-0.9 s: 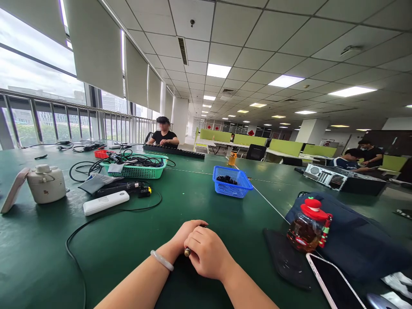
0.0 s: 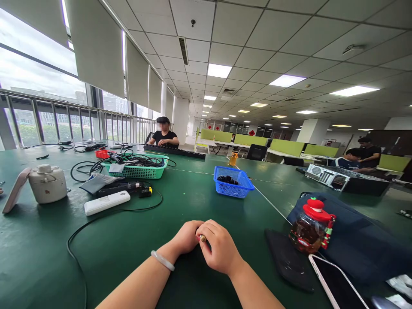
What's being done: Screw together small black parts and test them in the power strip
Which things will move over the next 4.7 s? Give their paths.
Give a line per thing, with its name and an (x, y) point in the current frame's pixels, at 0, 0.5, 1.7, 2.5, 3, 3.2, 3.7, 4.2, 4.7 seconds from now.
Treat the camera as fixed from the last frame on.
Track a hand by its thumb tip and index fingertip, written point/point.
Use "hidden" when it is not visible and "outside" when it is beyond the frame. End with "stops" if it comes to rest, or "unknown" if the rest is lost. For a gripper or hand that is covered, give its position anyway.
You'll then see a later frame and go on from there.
small clear-handled screwdriver: (203, 238) (214, 225) (193, 252) (214, 239) (197, 245) (204, 240) (215, 228) (202, 243) (205, 244)
left hand: (204, 236)/(206, 237) (209, 236)/(210, 231) (203, 232)/(210, 227) (203, 235)/(205, 226) (197, 231)/(202, 224) (197, 231)/(202, 223) stops
right hand: (203, 239)/(198, 243) (211, 226)/(206, 226) (196, 254)/(188, 255) (206, 237)/(212, 245) (188, 244)/(195, 251) (197, 234)/(202, 247) (210, 219)/(208, 230) (195, 234)/(199, 243) (197, 235)/(202, 244)

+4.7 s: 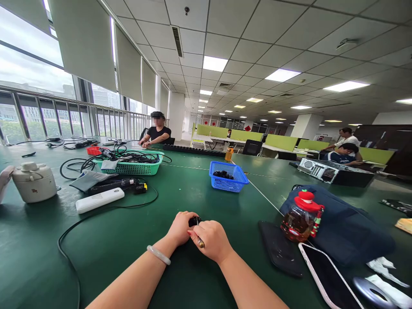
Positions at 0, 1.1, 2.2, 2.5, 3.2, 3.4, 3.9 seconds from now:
small clear-handled screwdriver: (200, 238) (226, 212) (215, 215) (210, 216) (205, 217) (205, 216) (210, 216)
left hand: (195, 227)/(198, 219) (198, 227)/(201, 216) (199, 232)/(202, 221) stops
right hand: (191, 229)/(197, 238) (228, 200)/(229, 210) (221, 207)/(220, 202) (214, 211)/(209, 207) (207, 214)/(203, 208) (204, 215)/(203, 210) (210, 210)/(209, 206)

